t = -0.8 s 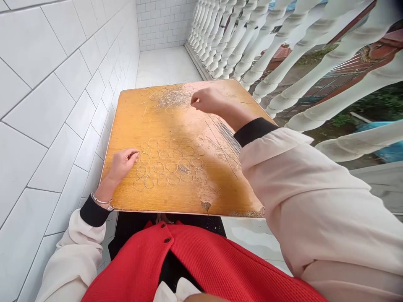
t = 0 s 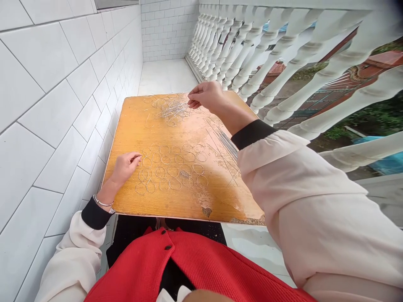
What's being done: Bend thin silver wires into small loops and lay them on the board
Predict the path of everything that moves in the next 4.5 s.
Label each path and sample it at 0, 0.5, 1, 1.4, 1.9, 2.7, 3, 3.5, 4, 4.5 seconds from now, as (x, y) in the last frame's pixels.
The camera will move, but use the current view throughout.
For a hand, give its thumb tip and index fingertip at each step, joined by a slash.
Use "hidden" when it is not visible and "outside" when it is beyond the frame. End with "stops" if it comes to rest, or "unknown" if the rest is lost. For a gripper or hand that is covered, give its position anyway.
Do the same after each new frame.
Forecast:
thin silver wire strand: hidden (170, 124) (199, 108) (180, 117) (172, 152) (174, 197) (178, 195) (173, 206) (173, 187) (171, 196)
left hand: (139, 158)/(142, 158) (157, 146)/(156, 137) (152, 146)/(154, 144) (158, 139)/(159, 138) (165, 150)/(163, 154) (147, 193)/(147, 197) (159, 191)/(159, 195) (159, 204)/(159, 209) (147, 190)/(149, 194) (161, 195)/(161, 199)
right hand: (182, 97)/(189, 98) (167, 126)/(172, 124) (202, 106)/(199, 111) (185, 114)/(180, 117) (187, 133)/(186, 144) (201, 202)/(198, 205) (193, 192)/(188, 182) (182, 209)/(174, 209) (202, 196)/(194, 187) (181, 199)/(171, 197)

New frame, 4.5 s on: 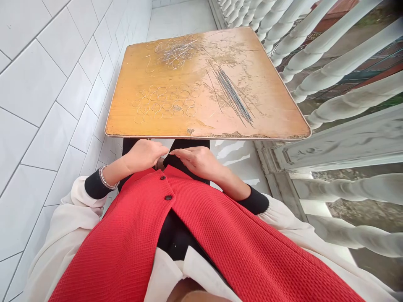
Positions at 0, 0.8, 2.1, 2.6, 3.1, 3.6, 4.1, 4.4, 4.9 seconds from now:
thin silver wire strand: (170, 153) (170, 137) (162, 111) (155, 107) (154, 102) (157, 102) (168, 98) (165, 106) (166, 104)
left hand: (160, 152)/(160, 157) (154, 137)/(156, 142) (157, 119)/(159, 124) (150, 106)/(151, 110) (150, 99)/(150, 105) (151, 107)/(155, 107) (158, 118)/(159, 120) (157, 123)/(158, 127) (144, 118)/(149, 118)
right hand: (180, 155)/(170, 155) (182, 141)/(175, 140) (165, 106)/(160, 110) (157, 108)/(154, 108) (154, 104)/(156, 108) (155, 100)/(154, 105) (167, 98)/(163, 98) (166, 105)/(162, 106) (167, 103)/(165, 104)

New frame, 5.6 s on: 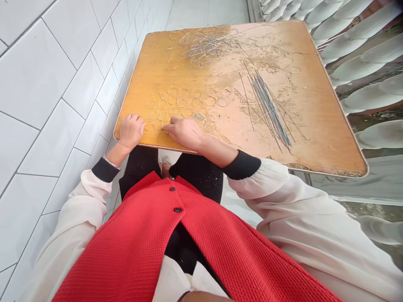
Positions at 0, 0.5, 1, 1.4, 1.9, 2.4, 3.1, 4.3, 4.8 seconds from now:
thin silver wire strand: (162, 130) (158, 132) (154, 129) (152, 128) (158, 125) (161, 120) (191, 123) (201, 153) (207, 147)
silver wire bent into loops: (153, 120) (153, 120) (153, 120) (153, 120) (150, 120) (154, 118) (161, 104) (173, 114) (172, 113)
left hand: (143, 123)/(144, 125) (140, 121)/(142, 122) (142, 122)/(142, 121) (138, 123)/(140, 124) (143, 124)/(145, 123) (152, 123)/(152, 126) (155, 120)/(160, 117) (165, 124)/(164, 131) (156, 124)/(150, 125)
right hand: (170, 130)/(165, 132) (166, 130)/(161, 131) (157, 125)/(157, 126) (157, 121)/(155, 126) (163, 119)/(160, 123) (162, 113)/(160, 116) (175, 110)/(167, 115) (185, 128)/(181, 134) (191, 118)/(182, 124)

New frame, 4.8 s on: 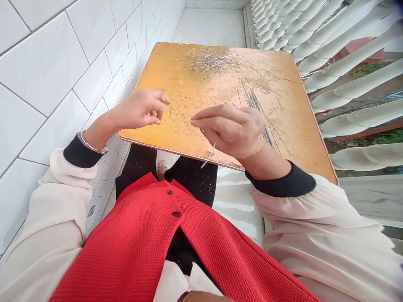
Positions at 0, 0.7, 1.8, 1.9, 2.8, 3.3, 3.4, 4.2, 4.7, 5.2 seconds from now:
thin silver wire strand: (211, 151) (207, 135) (198, 136) (197, 136) (173, 116) (170, 135) (164, 139) (166, 132) (162, 131) (165, 127)
silver wire bent into loops: (181, 114) (184, 114) (186, 107) (187, 107) (154, 114) (155, 124) (162, 116) stops
left hand: (161, 124)/(155, 124) (179, 132)/(173, 133) (188, 129)/(186, 129) (187, 127)/(185, 130) (141, 126)/(141, 127) (148, 127)/(153, 112) (148, 128)/(154, 115) (152, 130)/(153, 126) (154, 129)/(155, 124) (158, 128)/(160, 123)
right hand: (198, 121)/(188, 126) (191, 117)/(187, 119) (200, 119)/(195, 120) (200, 119)/(198, 121) (165, 114)/(165, 114) (173, 131)/(166, 126) (167, 136)/(161, 131) (168, 129)/(166, 134) (168, 128)/(165, 131) (175, 131)/(172, 134)

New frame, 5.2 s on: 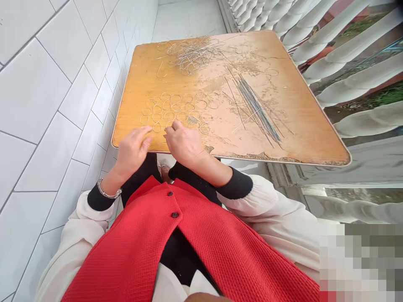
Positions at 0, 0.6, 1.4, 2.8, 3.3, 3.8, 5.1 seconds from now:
thin silver wire strand: (159, 133) (182, 160) (195, 158) (176, 130) (179, 132) (181, 123) (182, 139)
left hand: (151, 136)/(153, 130) (145, 158)/(150, 159) (155, 159)/(158, 160) (159, 130)/(158, 134) (173, 129)/(171, 131) (175, 124)/(174, 127) (185, 124)/(182, 124)
right hand: (169, 134)/(167, 137) (220, 166)/(203, 165) (220, 116)/(220, 97) (192, 132)/(185, 138) (186, 135)/(180, 138) (186, 127)/(180, 128) (176, 140)/(172, 151)

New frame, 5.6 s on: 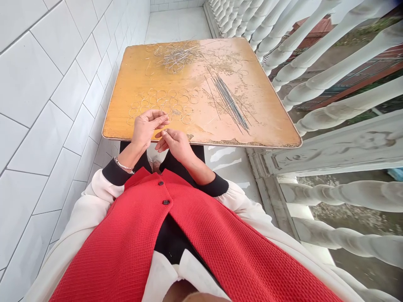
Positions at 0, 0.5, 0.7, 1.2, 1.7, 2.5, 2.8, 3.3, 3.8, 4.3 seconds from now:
thin silver wire strand: (165, 127) (168, 124) (167, 122) (171, 125) (168, 129) (164, 130) (160, 129) (162, 131) (161, 130) (161, 137)
left hand: (167, 115)/(164, 116) (163, 117)/(160, 118) (165, 121)/(162, 121) (167, 120)/(165, 120) (167, 117)/(163, 119) (168, 119)/(160, 119) (160, 120)/(152, 120) (155, 129)/(148, 127) (155, 126)/(148, 127) (160, 133)/(153, 132)
right hand: (157, 127)/(157, 140) (168, 122)/(168, 124) (167, 120)/(167, 118) (176, 112)/(173, 115) (163, 133)/(163, 139) (158, 140)/(158, 146) (167, 145)/(160, 144) (170, 125)/(168, 123) (173, 124)/(166, 125) (165, 130)/(160, 132)

